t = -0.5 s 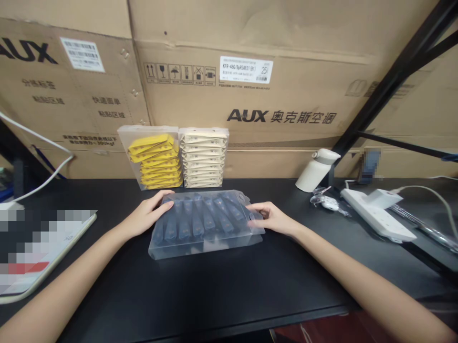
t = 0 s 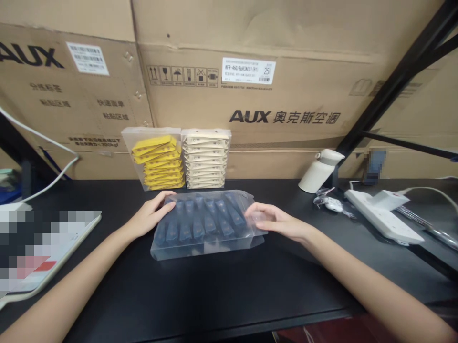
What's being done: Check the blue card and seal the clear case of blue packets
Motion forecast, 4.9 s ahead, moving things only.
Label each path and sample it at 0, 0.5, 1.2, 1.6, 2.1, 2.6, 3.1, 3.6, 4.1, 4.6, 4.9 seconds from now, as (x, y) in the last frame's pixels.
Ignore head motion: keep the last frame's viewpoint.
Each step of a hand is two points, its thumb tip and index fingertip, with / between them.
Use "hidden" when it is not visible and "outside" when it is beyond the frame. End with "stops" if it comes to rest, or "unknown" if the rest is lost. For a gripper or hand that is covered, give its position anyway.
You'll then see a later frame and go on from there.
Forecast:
clear plastic case of blue packets: (206, 224) (212, 206) (224, 185) (231, 176) (232, 189) (238, 167) stops
left hand: (175, 201)/(176, 197) (186, 215)/(183, 202) (196, 194)/(186, 171) (208, 145)/(205, 143) (211, 147)/(210, 155) (224, 161)/(216, 155) (251, 179)/(243, 148) (231, 159)/(239, 144) (232, 156)/(242, 150) (230, 153)/(237, 148) (232, 159)/(238, 147)
right hand: (254, 224)/(247, 218) (239, 158)/(245, 162) (238, 132)/(233, 135) (247, 131)/(241, 129) (244, 138)/(243, 139) (260, 137)/(253, 136) (242, 161)/(239, 154) (245, 164)/(252, 158) (248, 165)/(239, 151) (247, 157)/(245, 150) (245, 159)/(245, 153)

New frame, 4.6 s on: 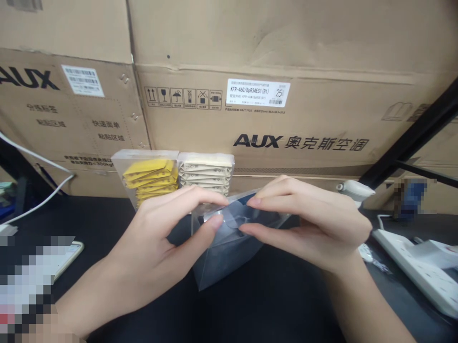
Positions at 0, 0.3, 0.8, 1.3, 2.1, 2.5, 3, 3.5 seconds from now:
right hand: (243, 226)/(241, 216) (242, 227)/(241, 220) (237, 220)/(243, 220) (239, 219)/(241, 220) (241, 220)/(243, 205) (241, 221)/(240, 212) (239, 220)/(234, 211) (239, 219)/(237, 214)

